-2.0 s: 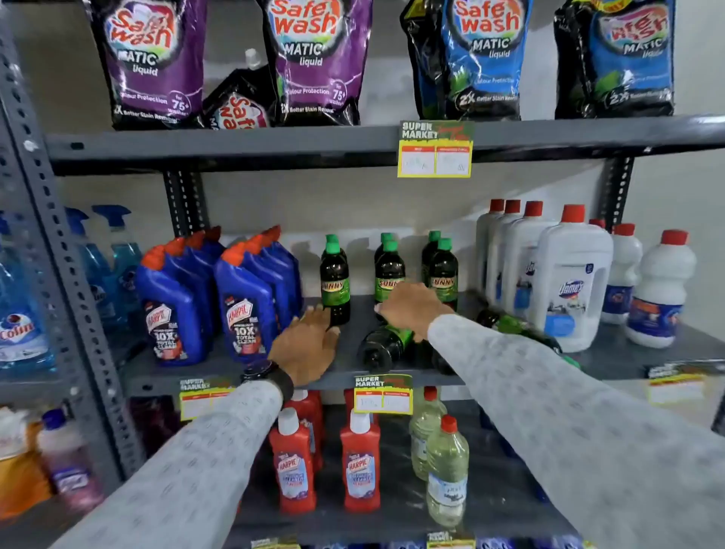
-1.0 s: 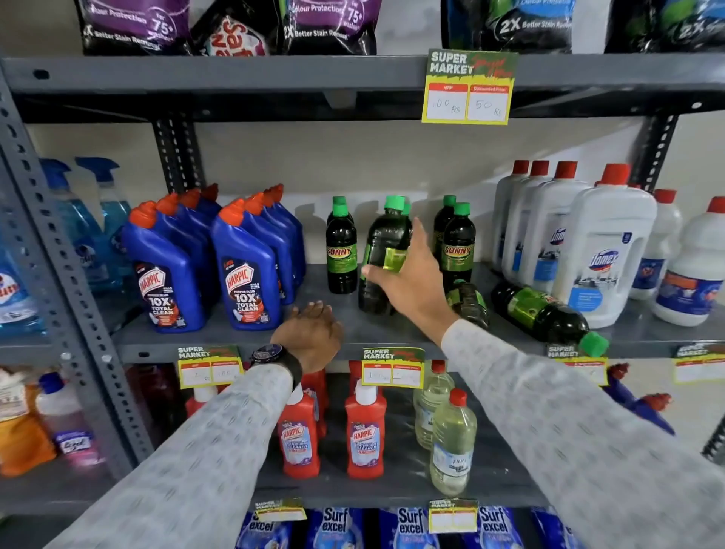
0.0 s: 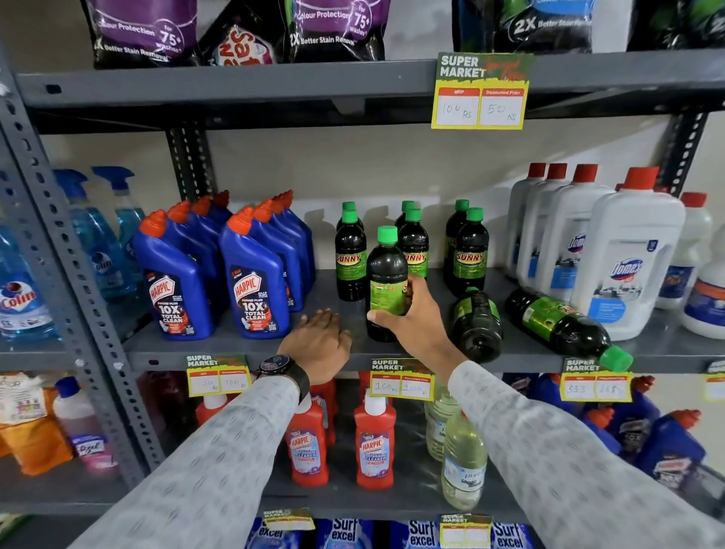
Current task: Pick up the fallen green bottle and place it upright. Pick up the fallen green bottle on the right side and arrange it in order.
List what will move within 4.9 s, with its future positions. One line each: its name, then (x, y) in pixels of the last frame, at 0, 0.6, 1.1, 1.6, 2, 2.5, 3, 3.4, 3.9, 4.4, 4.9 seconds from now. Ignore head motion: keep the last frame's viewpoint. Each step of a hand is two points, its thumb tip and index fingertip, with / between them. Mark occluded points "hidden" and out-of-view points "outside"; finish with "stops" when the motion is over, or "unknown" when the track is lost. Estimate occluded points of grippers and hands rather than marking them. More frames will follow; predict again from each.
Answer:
dark green Sunny bottle: (476, 325) (476, 325) (476, 325) (476, 325) (483, 328) (478, 292) (467, 288) (462, 287) stops
right hand: (366, 315)/(392, 281) (367, 319)/(384, 286) (368, 323)/(391, 290) (379, 276)/(397, 256) (462, 307)/(491, 302) (461, 270)/(480, 275) (448, 292)/(479, 279) (456, 306)/(462, 278) (444, 311)/(471, 279) (439, 312)/(464, 283) (442, 315)/(461, 285)

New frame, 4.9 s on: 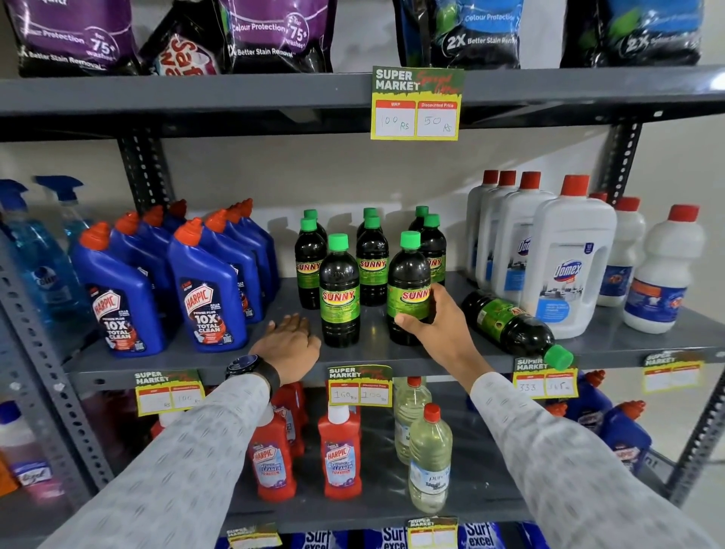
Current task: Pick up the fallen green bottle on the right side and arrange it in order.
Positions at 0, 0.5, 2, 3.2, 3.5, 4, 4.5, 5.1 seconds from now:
dark green Sunny bottle: (512, 326) (512, 326) (459, 292) (464, 294) (469, 291) stops
left hand: (314, 335)/(304, 317) (313, 335)/(303, 318) (311, 339)/(304, 326) (305, 342)/(300, 323) (313, 334)/(305, 317) (312, 335)/(304, 318) (301, 345)/(303, 323) (347, 327)/(317, 289)
right hand: (395, 319)/(414, 289) (404, 311)/(429, 279) (441, 245)/(467, 244) (444, 322)/(473, 287) (446, 322)/(478, 292) (448, 319)/(479, 288) (447, 318)/(484, 291) (406, 331)/(437, 297)

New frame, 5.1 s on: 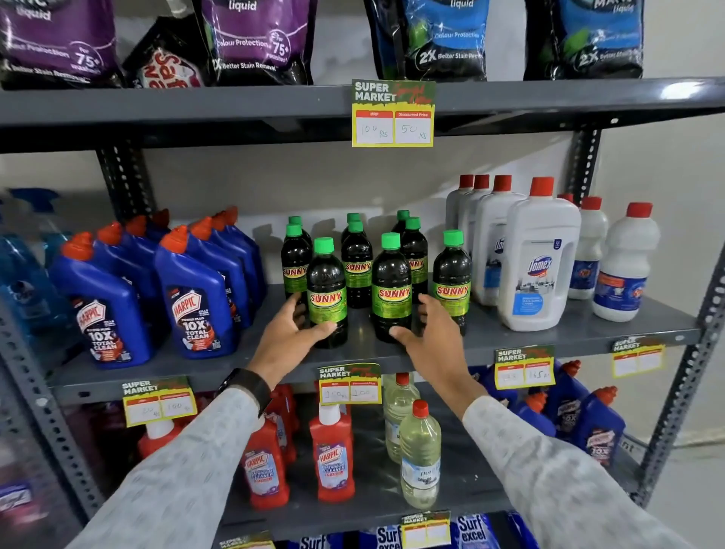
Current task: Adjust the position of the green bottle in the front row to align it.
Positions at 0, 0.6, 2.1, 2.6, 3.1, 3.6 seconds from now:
dark green Sunny bottle: (326, 295) (305, 297) (293, 298) stops
dark green Sunny bottle: (391, 291) (369, 293) (362, 294) stops
dark green Sunny bottle: (451, 285) (451, 285) (451, 284) (446, 287) (430, 289) (431, 289)
left hand: (336, 326)/(304, 292) (317, 336)/(303, 304) (281, 348)/(272, 342) stops
right hand: (392, 328)/(420, 294) (362, 329)/(389, 296) (434, 309)/(452, 283) (431, 320)/(459, 295) (414, 324)/(445, 292) (420, 324)/(446, 295)

